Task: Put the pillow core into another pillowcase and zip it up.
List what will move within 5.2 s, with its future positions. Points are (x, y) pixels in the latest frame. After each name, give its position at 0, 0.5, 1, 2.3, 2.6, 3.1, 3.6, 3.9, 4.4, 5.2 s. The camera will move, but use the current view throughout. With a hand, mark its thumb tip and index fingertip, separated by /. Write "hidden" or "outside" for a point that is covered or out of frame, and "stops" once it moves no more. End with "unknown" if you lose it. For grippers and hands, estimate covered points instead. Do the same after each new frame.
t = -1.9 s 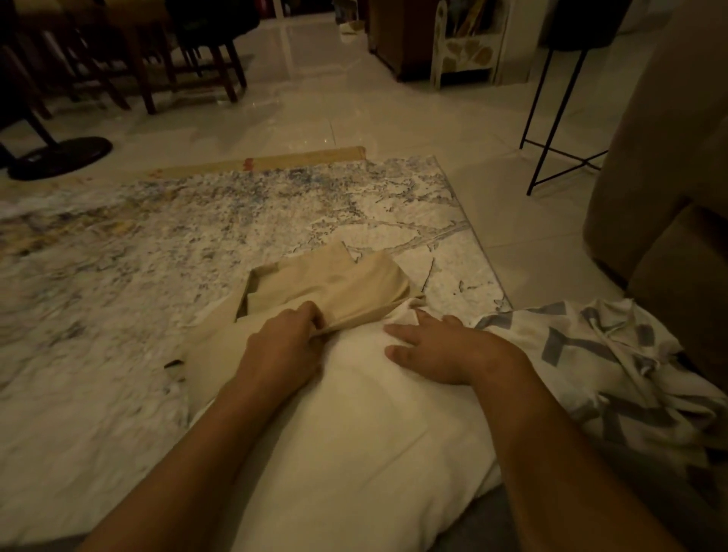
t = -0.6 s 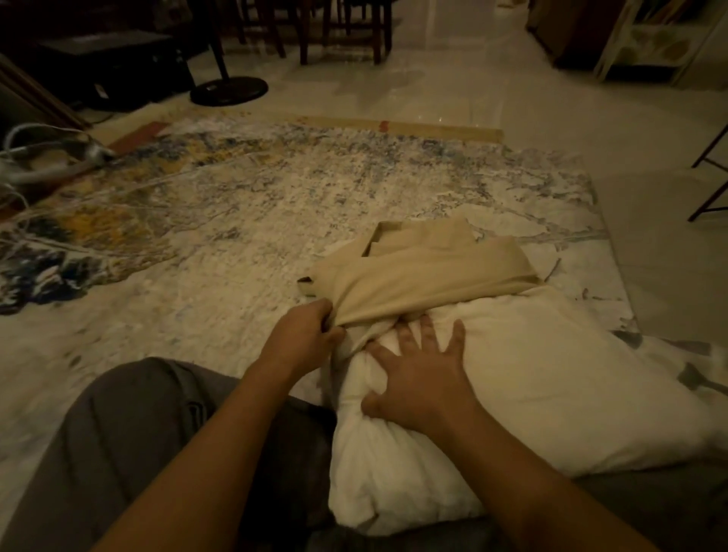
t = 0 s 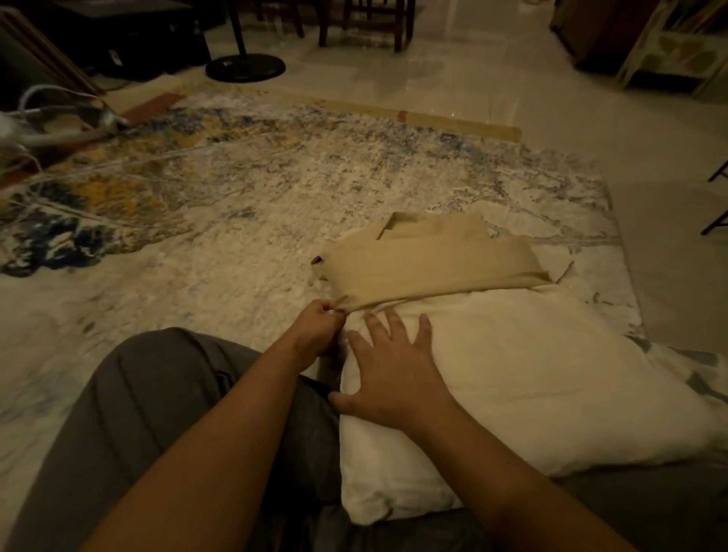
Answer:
white pillow core: (500, 387) (505, 381) (506, 377) (486, 384) (477, 385) (614, 251) (604, 254) (595, 279) (573, 387) (627, 437)
beige pillowcase: (427, 259) (425, 256) (427, 252) (439, 259) (435, 258) (412, 161) (390, 234) (404, 235) (366, 240) (365, 312)
left hand: (342, 310)/(348, 315) (334, 301)/(347, 303) (366, 315)/(356, 304) (392, 312)/(397, 308) (376, 342)/(389, 334) (446, 287)/(443, 240) (463, 137)/(453, 97) (478, 159)/(453, 130) (415, 244)/(394, 272) (424, 349)/(423, 373)
right hand: (334, 388)/(345, 325) (357, 347)/(381, 296) (365, 340)/(379, 293) (528, 299)/(575, 294) (532, 296)/(550, 290) (566, 117)/(534, 124) (530, 206)/(502, 204) (479, 193)/(489, 142) (418, 318)/(438, 280) (453, 387)/(457, 334)

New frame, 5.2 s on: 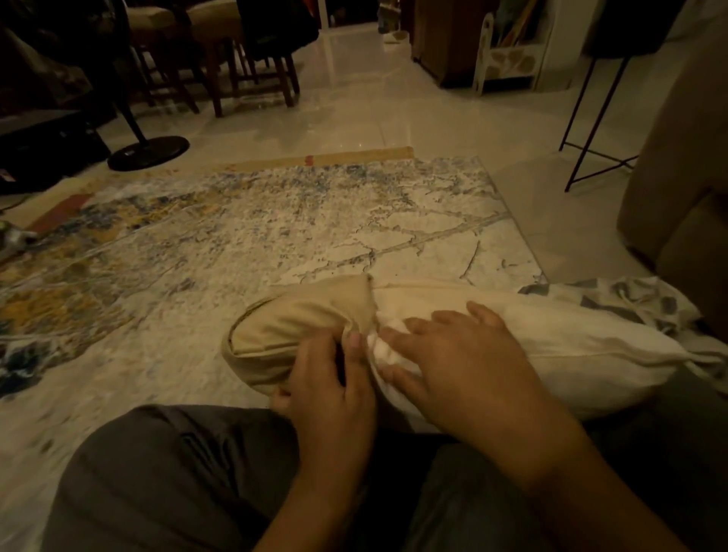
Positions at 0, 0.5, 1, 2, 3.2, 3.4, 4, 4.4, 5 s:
white pillow core: (500, 347) (475, 376) (464, 395) (408, 388) (449, 364) (447, 358) (440, 350) (433, 352) (429, 373)
beige pillowcase: (298, 324) (308, 352) (298, 370) (338, 283) (332, 299) (328, 292) (341, 284) (347, 279) (345, 293)
left hand: (349, 337)/(357, 357) (362, 384)/(345, 418) (375, 325)/(367, 328) (334, 326)/(341, 330) (430, 258)/(428, 259) (425, 264)/(413, 259) (423, 238)/(424, 254) (410, 246)/(410, 265) (434, 254)/(432, 275)
right hand: (380, 357)/(377, 320) (441, 338)/(429, 301) (436, 351)/(447, 357) (370, 336)/(372, 301) (434, 285)/(443, 278) (430, 281)/(446, 270) (422, 278)/(429, 268) (424, 276)/(431, 263) (426, 291)/(434, 296)

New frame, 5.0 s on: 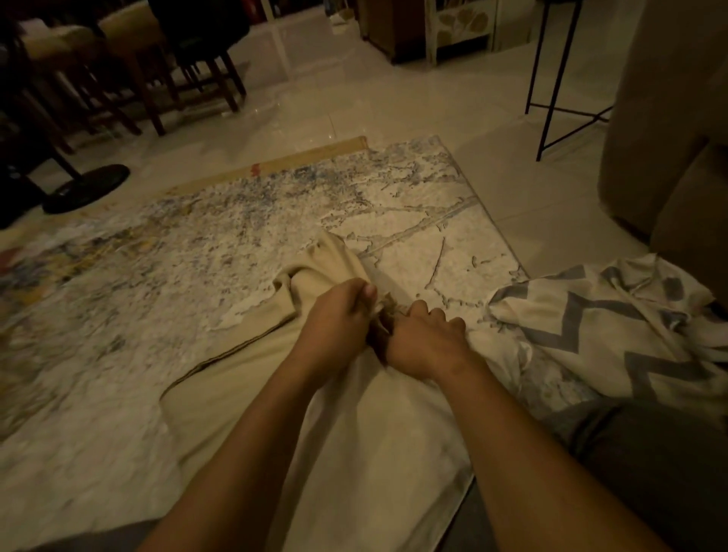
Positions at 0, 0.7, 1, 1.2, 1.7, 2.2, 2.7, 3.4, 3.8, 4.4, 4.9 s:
white pillow core: (387, 432) (335, 463) (349, 494) (334, 510) (360, 478) (358, 455) (346, 281) (338, 467) (336, 470) (378, 408) (430, 384)
beige pillowcase: (262, 353) (272, 334) (257, 365) (255, 361) (293, 347) (290, 336) (87, 212) (168, 405) (193, 408) (199, 397) (295, 305)
left hand: (368, 284)/(369, 312) (229, 421)/(222, 411) (229, 493)/(221, 474) (223, 441)/(219, 417) (211, 345)/(190, 341) (235, 352)/(205, 345) (174, 272)/(186, 246) (217, 435)/(179, 399) (210, 494)/(215, 465) (253, 421)/(245, 431) (289, 366)/(281, 368)
right hand: (371, 328)/(386, 326) (317, 364)/(314, 327) (349, 351)/(349, 347) (342, 368)/(354, 370) (363, 358)/(396, 359) (389, 312)/(411, 304) (168, 249)/(146, 204) (260, 531)/(259, 450) (248, 551)/(263, 464) (288, 474)/(278, 415) (303, 426)/(315, 420)

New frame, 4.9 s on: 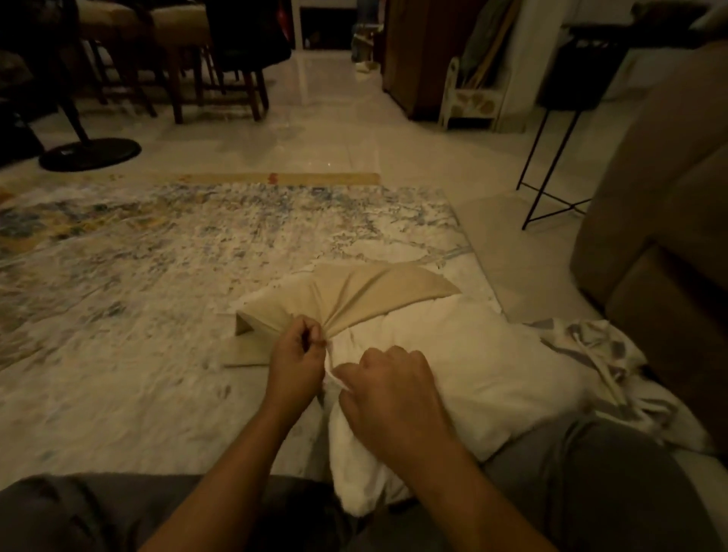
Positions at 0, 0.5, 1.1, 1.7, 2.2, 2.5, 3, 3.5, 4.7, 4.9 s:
white pillow core: (449, 376) (458, 385) (448, 387) (437, 372) (457, 374) (440, 374) (424, 401) (411, 406) (454, 378) (455, 363)
beige pillowcase: (336, 298) (338, 327) (329, 326) (279, 344) (289, 361) (280, 354) (285, 371) (262, 363) (329, 326) (315, 315)
left hand: (318, 350)/(317, 348) (335, 407)/(335, 399) (322, 410)/(326, 432) (336, 414)/(329, 403) (398, 413)/(388, 390) (346, 383)/(337, 363) (333, 486)/(336, 470) (386, 325)/(368, 321) (403, 359)/(401, 367) (401, 348)/(406, 352)
right hand: (343, 393)/(344, 395) (343, 405)/(357, 386) (328, 470)/(345, 377) (352, 376)/(353, 365) (379, 333)/(389, 346) (375, 422)/(376, 357) (360, 428)/(344, 406) (412, 337)/(450, 322) (499, 291)/(498, 278) (482, 283)/(493, 261)

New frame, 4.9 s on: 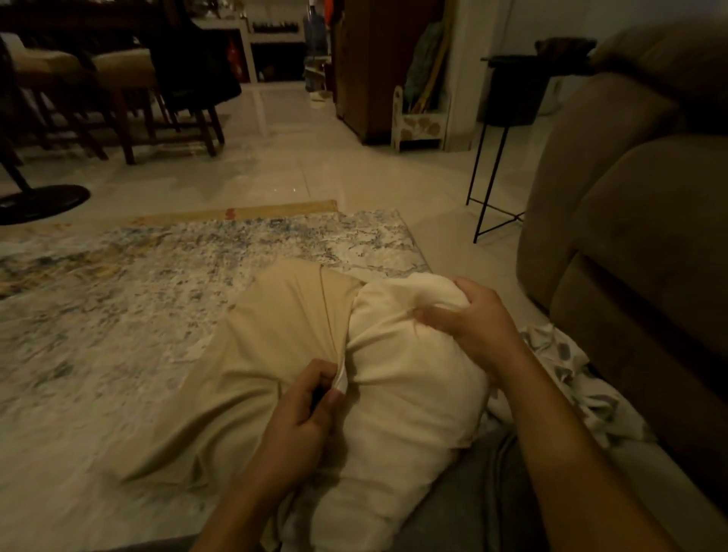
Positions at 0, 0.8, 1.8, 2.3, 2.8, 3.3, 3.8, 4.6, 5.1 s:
white pillow core: (398, 393) (347, 444) (417, 432) (373, 467) (367, 462) (383, 446) (375, 449) (369, 443) (354, 468)
beige pillowcase: (256, 364) (228, 399) (243, 411) (242, 419) (252, 403) (240, 444) (222, 435) (224, 447) (212, 439)
left hand: (343, 386)/(348, 389) (286, 398)/(286, 391) (325, 430)/(325, 446) (301, 462)/(290, 462) (266, 459)/(271, 436) outside (288, 491)/(270, 501) (260, 535)/outside (246, 459)/(248, 467)
right hand: (415, 314)/(425, 292) (330, 531)/(333, 424) (332, 426)/(344, 421) (355, 516)/(331, 485) (347, 517)/(323, 475) outside/(316, 502) (299, 514)/(297, 456) outside/(283, 516) (367, 550)/(336, 482)

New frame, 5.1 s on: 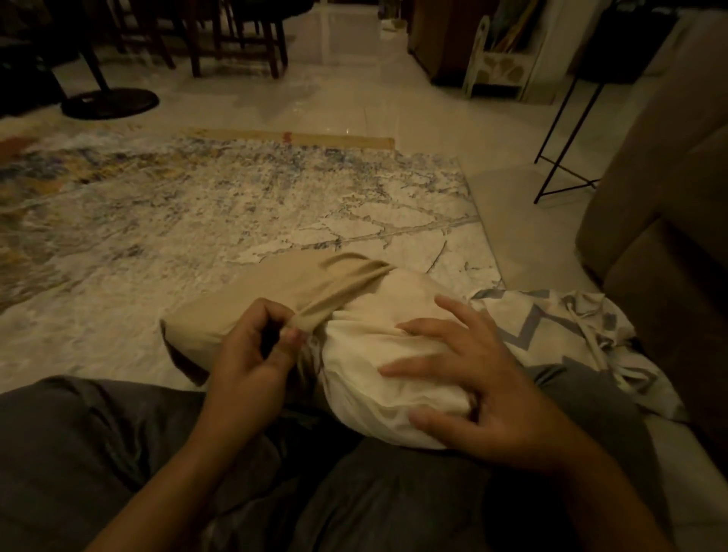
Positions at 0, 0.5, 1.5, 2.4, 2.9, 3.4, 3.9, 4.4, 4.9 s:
white pillow core: (398, 347) (385, 285) (364, 223) (420, 305) (431, 350) (395, 359) (415, 342) (416, 322) (439, 323)
beige pillowcase: (273, 302) (283, 169) (302, 138) (365, 238) (368, 253) (356, 274) (355, 258) (349, 249) (347, 248)
left hand: (300, 326)/(301, 332) (361, 230)/(374, 241) (320, 165)/(315, 172) (395, 257)/(383, 260) (411, 308)/(404, 314) (298, 358)/(281, 351) (294, 327)/(294, 320) (289, 301)/(291, 295) (318, 316)/(318, 313)
right hand: (400, 413)/(380, 355) (358, 258)/(370, 269) (359, 239)/(409, 190) (462, 281)/(515, 278) (421, 314)/(432, 275) (413, 306)/(414, 303) (340, 373)/(331, 325) (337, 348)/(321, 315) (338, 308)/(340, 313)

